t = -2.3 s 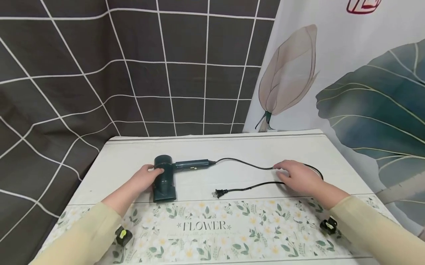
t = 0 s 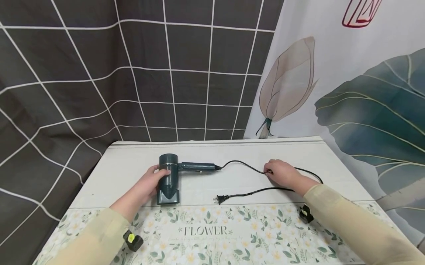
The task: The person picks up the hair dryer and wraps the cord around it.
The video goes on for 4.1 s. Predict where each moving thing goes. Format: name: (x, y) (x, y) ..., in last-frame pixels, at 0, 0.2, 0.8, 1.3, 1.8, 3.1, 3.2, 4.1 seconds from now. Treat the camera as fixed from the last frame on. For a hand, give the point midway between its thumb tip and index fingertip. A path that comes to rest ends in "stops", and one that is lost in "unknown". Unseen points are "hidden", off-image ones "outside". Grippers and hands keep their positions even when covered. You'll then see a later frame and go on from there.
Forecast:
dark green hair dryer with black cord: (171, 173) (170, 170) (172, 168) (176, 169) (186, 171) (195, 186) stops
left hand: (165, 169) (164, 167) (167, 165) (171, 166) (181, 168) (194, 179) stops
right hand: (270, 175) (270, 174) (272, 164) (261, 173) (246, 179) (236, 182) stops

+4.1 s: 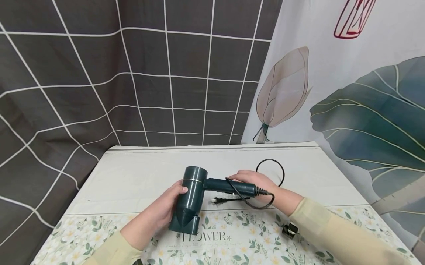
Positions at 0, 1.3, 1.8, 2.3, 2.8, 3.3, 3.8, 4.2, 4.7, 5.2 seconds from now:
dark green hair dryer with black cord: (194, 190) (176, 177) (180, 182) (187, 193) (193, 202) (196, 207) (193, 196) (193, 189) (184, 182) (180, 182)
left hand: (191, 185) (175, 176) (177, 180) (187, 188) (194, 197) (198, 202) (192, 191) (193, 186) (181, 179) (175, 179)
right hand: (234, 184) (242, 188) (239, 188) (232, 183) (230, 178) (230, 179) (232, 185) (228, 193) (236, 194) (242, 187)

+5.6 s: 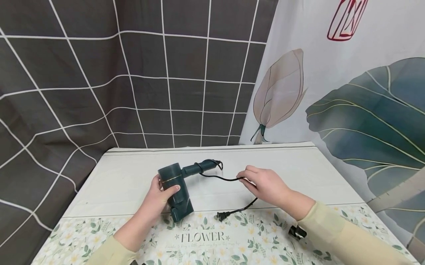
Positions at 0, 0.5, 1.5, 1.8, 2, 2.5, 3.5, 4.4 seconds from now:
dark green hair dryer with black cord: (175, 183) (179, 187) (186, 198) (186, 200) (187, 201) (182, 194) (178, 180) (181, 188)
left hand: (170, 180) (179, 181) (189, 190) (191, 195) (190, 196) (182, 187) (176, 177) (180, 184)
right hand: (242, 181) (231, 181) (223, 165) (226, 165) (226, 165) (228, 171) (236, 184) (236, 174)

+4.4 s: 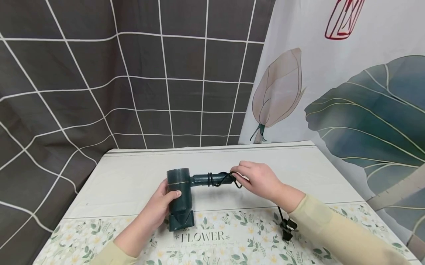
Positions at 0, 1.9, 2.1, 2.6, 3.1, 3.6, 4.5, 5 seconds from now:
dark green hair dryer with black cord: (181, 188) (197, 194) (196, 189) (189, 189) (185, 192) (189, 202) (187, 202) (185, 197)
left hand: (179, 184) (197, 188) (195, 184) (187, 184) (183, 187) (189, 195) (185, 194) (184, 191)
right hand: (235, 174) (224, 188) (216, 194) (221, 198) (227, 184) (226, 185) (230, 178) (233, 181)

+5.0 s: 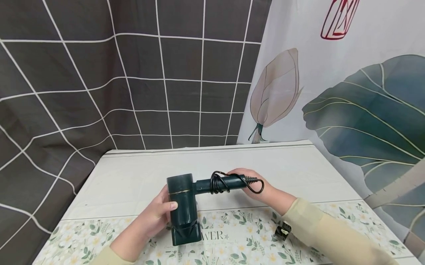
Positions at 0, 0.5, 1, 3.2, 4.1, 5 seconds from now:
dark green hair dryer with black cord: (183, 197) (184, 197) (200, 216) (195, 196) (187, 188) (191, 190)
left hand: (182, 191) (183, 191) (201, 210) (193, 191) (186, 185) (188, 186)
right hand: (231, 180) (231, 180) (223, 183) unknown

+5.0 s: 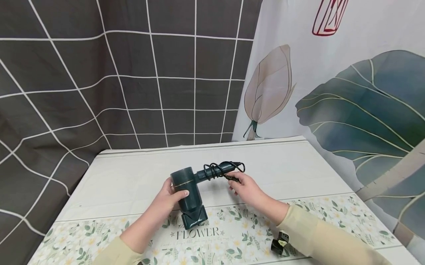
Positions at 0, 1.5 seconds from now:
right hand: (230, 179) (230, 192)

